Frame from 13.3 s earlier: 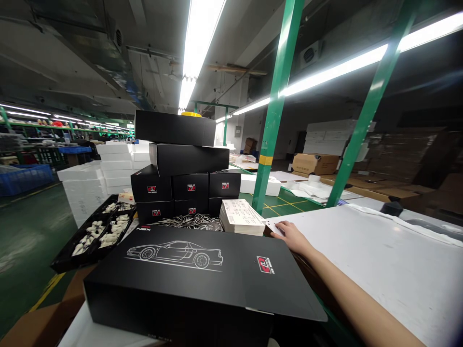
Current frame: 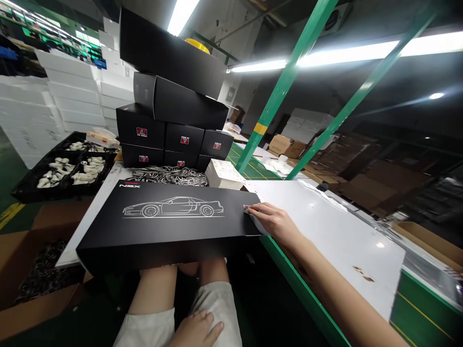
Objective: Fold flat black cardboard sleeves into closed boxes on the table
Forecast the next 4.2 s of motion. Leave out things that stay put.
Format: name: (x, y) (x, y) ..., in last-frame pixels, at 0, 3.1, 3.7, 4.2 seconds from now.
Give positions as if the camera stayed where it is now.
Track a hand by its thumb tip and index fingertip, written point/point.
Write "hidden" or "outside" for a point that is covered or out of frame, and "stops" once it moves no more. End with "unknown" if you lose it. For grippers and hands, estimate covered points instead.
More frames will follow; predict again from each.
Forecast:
small black piece with white edges: (247, 208) (250, 184) (259, 189) (255, 192)
right hand: (258, 213)/(244, 213) (253, 186)/(249, 185) (252, 193)/(248, 187) (244, 202)/(248, 181)

